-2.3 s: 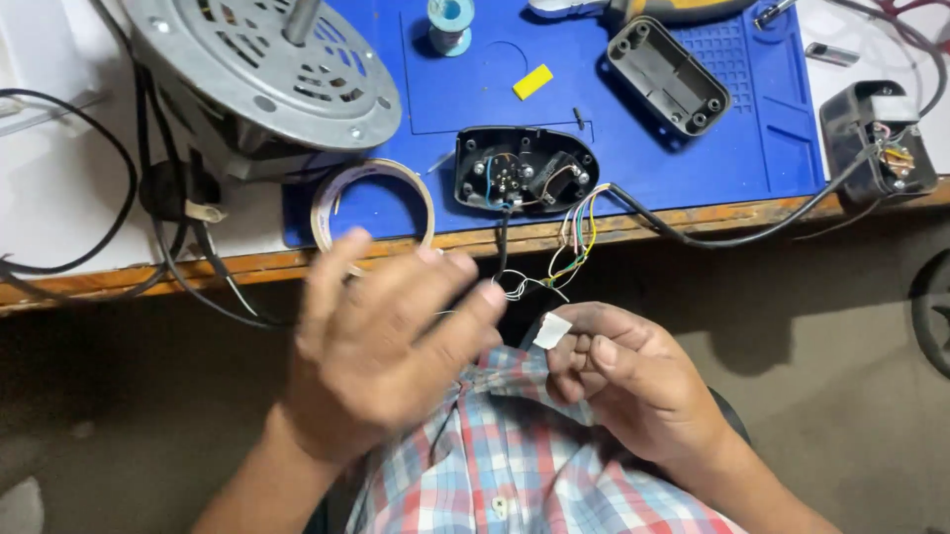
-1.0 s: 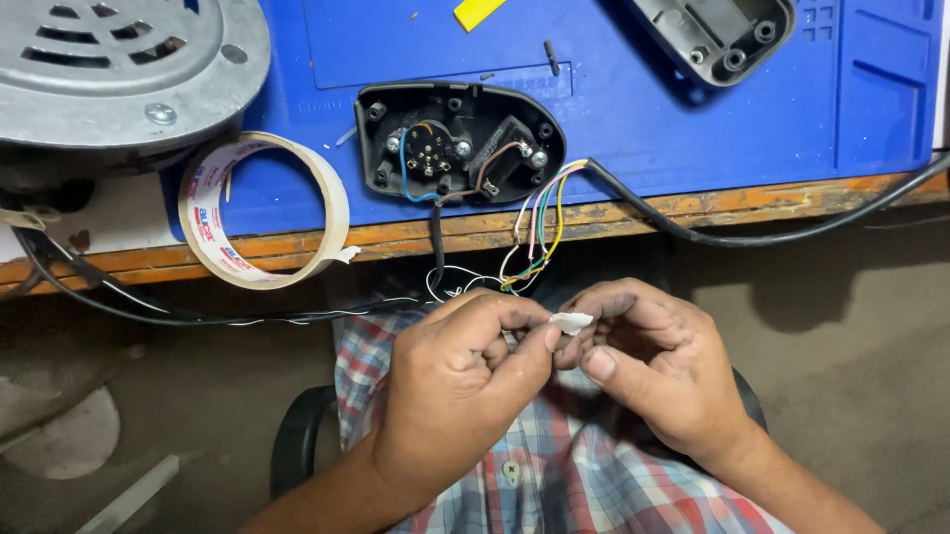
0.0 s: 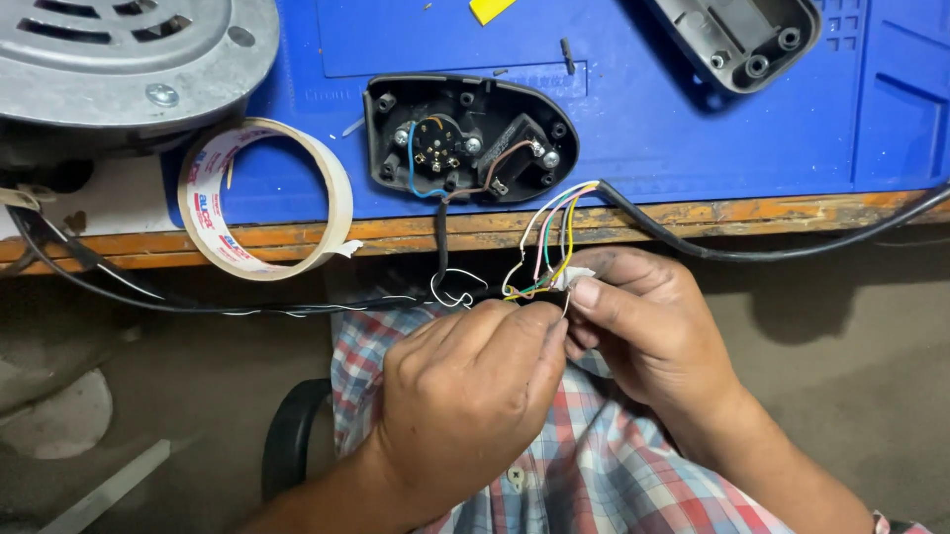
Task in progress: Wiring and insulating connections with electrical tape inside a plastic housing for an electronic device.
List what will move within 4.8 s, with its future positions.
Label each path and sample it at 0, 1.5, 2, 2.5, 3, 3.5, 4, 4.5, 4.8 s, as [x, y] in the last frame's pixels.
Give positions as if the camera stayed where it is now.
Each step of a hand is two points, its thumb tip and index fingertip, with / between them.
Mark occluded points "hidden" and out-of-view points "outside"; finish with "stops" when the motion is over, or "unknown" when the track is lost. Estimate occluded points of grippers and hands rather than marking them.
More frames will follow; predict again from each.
cable with multicolored wire bundle: [549, 245] [548, 223] [554, 223] [549, 235] [551, 237] [554, 239] [559, 234] [564, 238] [581, 228]
small piece of white tape: [576, 276] [590, 267] [580, 275] [571, 305] [574, 304] [568, 293] [584, 289] [585, 292] [591, 280]
left hand: [555, 313]/[543, 336] [555, 303]/[560, 263] [548, 287]/[556, 276] [557, 305]/[559, 286] [568, 313]/[561, 295] [559, 296]/[544, 307] [558, 307]/[572, 287] [505, 343]/[521, 318] [334, 303]/[323, 283]
right hand: [574, 290]/[555, 288] [586, 279]/[577, 287] [572, 290]/[578, 290] [589, 313]/[585, 295] [579, 293]/[572, 299] [586, 287]/[575, 295] [584, 287]/[597, 289] [586, 288]/[579, 292] [623, 281]/[608, 262]

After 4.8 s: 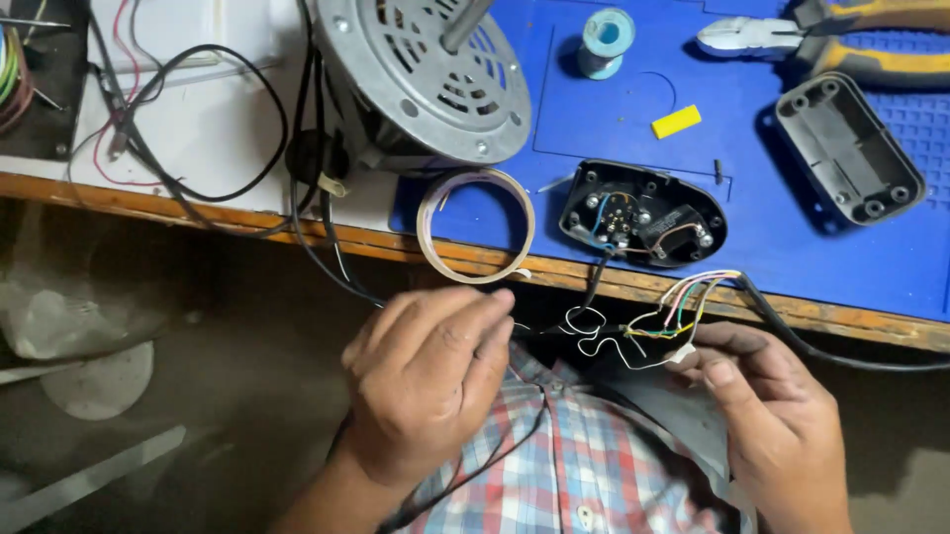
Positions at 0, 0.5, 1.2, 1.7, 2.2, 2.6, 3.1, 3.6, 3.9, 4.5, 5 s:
roll of masking tape: [475, 225] [531, 367] [545, 468] [455, 196] [458, 226] stops
small piece of white tape: hidden hidden [592, 473] [714, 393] [660, 387] [676, 338] [644, 330] [677, 320] [673, 317] [665, 311] [662, 320]
left hand: [510, 314]/[510, 296] [564, 421]/[553, 417] [571, 458]/[579, 463] [526, 263]/[530, 195] [651, 405]/[644, 377] [653, 342]/[649, 334] [635, 321]/[621, 322] [637, 330]/[629, 306] [634, 324]/[616, 338] [634, 321]/[631, 328] [642, 325]/[633, 339]
right hand: [716, 360]/[700, 342] [605, 433]/[616, 385] [610, 485]/[612, 473] [720, 410]/[734, 403] [677, 420]/[672, 396] [686, 363]/[702, 322] [704, 298]/[716, 310] [692, 307]/[711, 307] [689, 304]/[709, 305] [673, 303]/[686, 299] [669, 313]/[679, 299]

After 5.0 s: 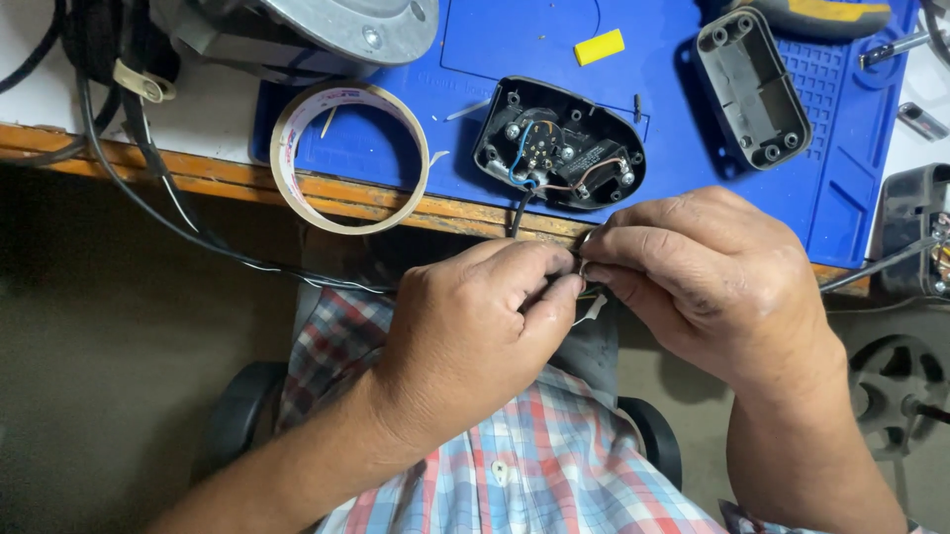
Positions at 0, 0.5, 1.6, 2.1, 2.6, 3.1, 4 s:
roll of masking tape: [349, 156] [349, 156] [349, 156] [349, 156] [349, 156] [349, 156] [390, 356]
cable with multicolored wire bundle: [586, 255] [584, 252] [574, 283] [574, 287] [579, 288] [571, 275] [596, 270]
small piece of white tape: [582, 270] [580, 267] [567, 269] [563, 255] hidden hidden [572, 262]
left hand: [562, 275]/[553, 291] [557, 263]/[553, 280] [552, 256]/[547, 262] [564, 262]/[548, 254] [560, 245]/[539, 265] [406, 244]/[361, 193] [455, 393]/[471, 375]
right hand: [589, 261]/[599, 247] [593, 270]/[601, 254] [580, 263]/[586, 245] [570, 255]/[588, 243] [571, 236]/[574, 232] [593, 253]/[585, 213] [493, 391]/[501, 399]

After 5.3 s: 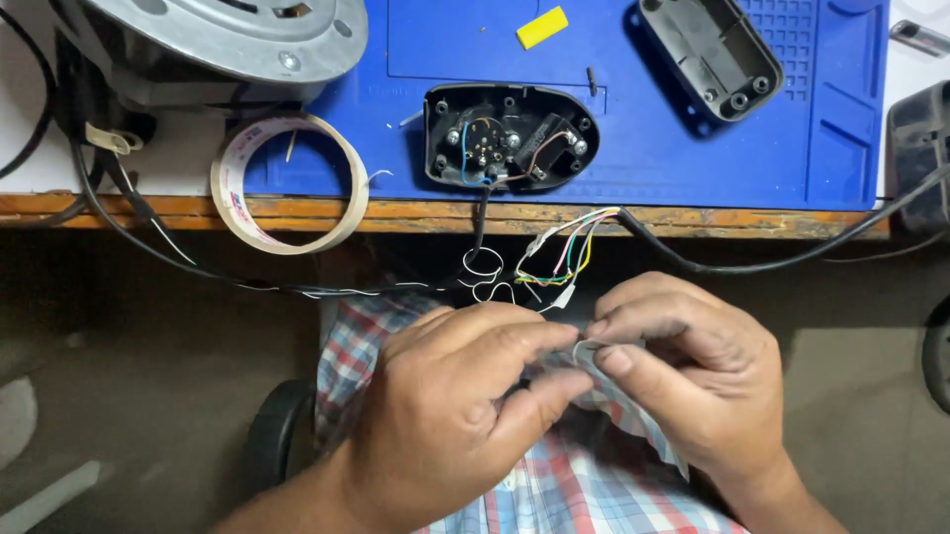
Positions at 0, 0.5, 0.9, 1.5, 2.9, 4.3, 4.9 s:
cable with multicolored wire bundle: [567, 249] [567, 249] [574, 242] [570, 234] [535, 247] [568, 238] [556, 249]
small piece of white tape: [583, 352] [581, 330] [564, 276] [557, 275] hidden hidden [538, 264]
left hand: [578, 366]/[557, 337] [570, 336]/[568, 333] [535, 279]/[537, 273] [539, 280]/[543, 276] [516, 261]/[525, 274] [529, 261]/[532, 260] [429, 310]/[430, 290]
right hand: [602, 343]/[600, 339] [587, 330]/[596, 321] [576, 287]/[586, 275] [560, 273]/[571, 262] [564, 252]/[547, 246] [574, 269]/[566, 277] [612, 295]/[590, 287]

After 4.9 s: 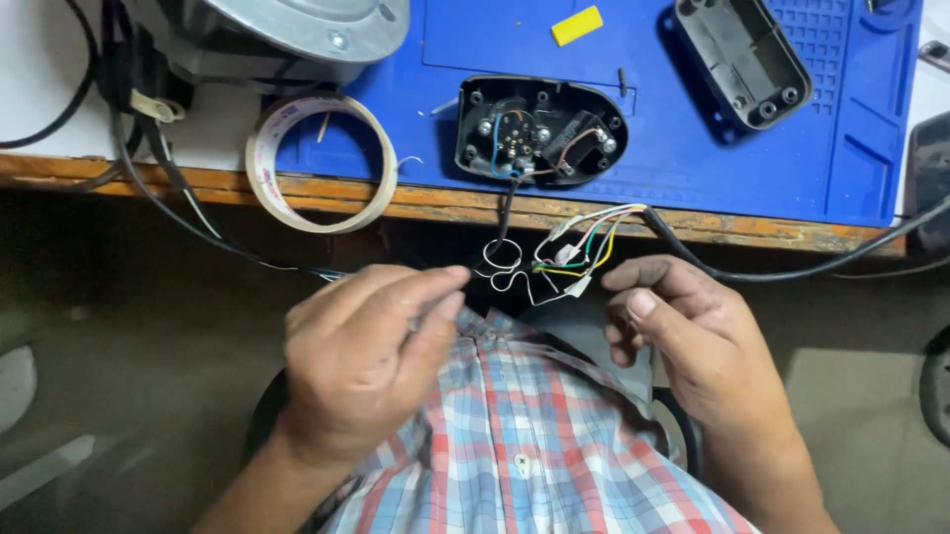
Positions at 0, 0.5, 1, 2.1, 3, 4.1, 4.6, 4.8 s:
roll of masking tape: [322, 162] [322, 162] [322, 162] [365, 311] [746, 148] [854, 51] stops
small piece of white tape: hidden hidden hidden [431, 366] [647, 366] [631, 358] [606, 344] [660, 305]
left hand: [456, 296]/[459, 276] [157, 245]/[166, 215] [82, 131]/[79, 109] [413, 366]/[436, 338] [728, 225]/[785, 225] [624, 372]/[618, 376] [597, 369]/[585, 333] [576, 312]/[578, 295]
right hand: [630, 294]/[608, 286] [619, 342]/[604, 329] unknown

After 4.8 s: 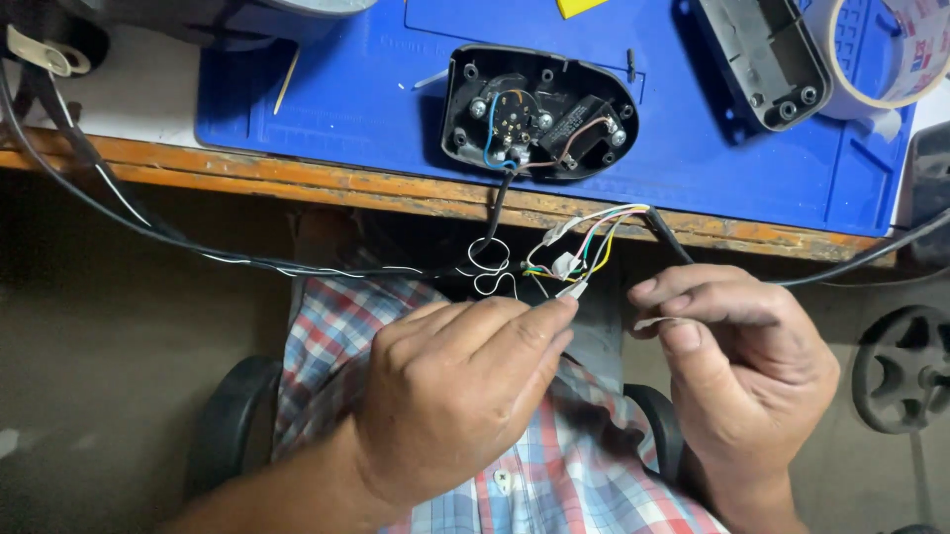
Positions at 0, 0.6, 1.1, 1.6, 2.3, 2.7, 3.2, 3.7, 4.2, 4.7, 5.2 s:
small piece of white tape: [573, 291] [573, 291] [573, 291] [573, 291] [573, 291] [573, 291] [573, 291] [554, 291] [560, 292] [571, 299] [564, 290]
small piece of white tape: [661, 320] [621, 272] [590, 265] [582, 265] [570, 264] stops
left hand: [569, 326]/[572, 307] [545, 253]/[556, 263] [555, 264]/[560, 270] [558, 267]/[554, 275] [544, 259]/[540, 266] [563, 313]/[537, 303] [522, 271]/[516, 259] [466, 290]/[465, 274] [472, 273]/[469, 274] [470, 323]/[476, 334] [350, 286]/[334, 260]
right hand: [673, 316]/[675, 316] [635, 278]/[638, 273] [597, 260]/[609, 266] [596, 266]/[590, 260] [611, 271]/[621, 225] [612, 296]/[585, 286] [586, 264]/[574, 281] [547, 299]/[539, 288] [544, 312]/[532, 316] [516, 353]/[499, 338] [656, 367]/[646, 317]

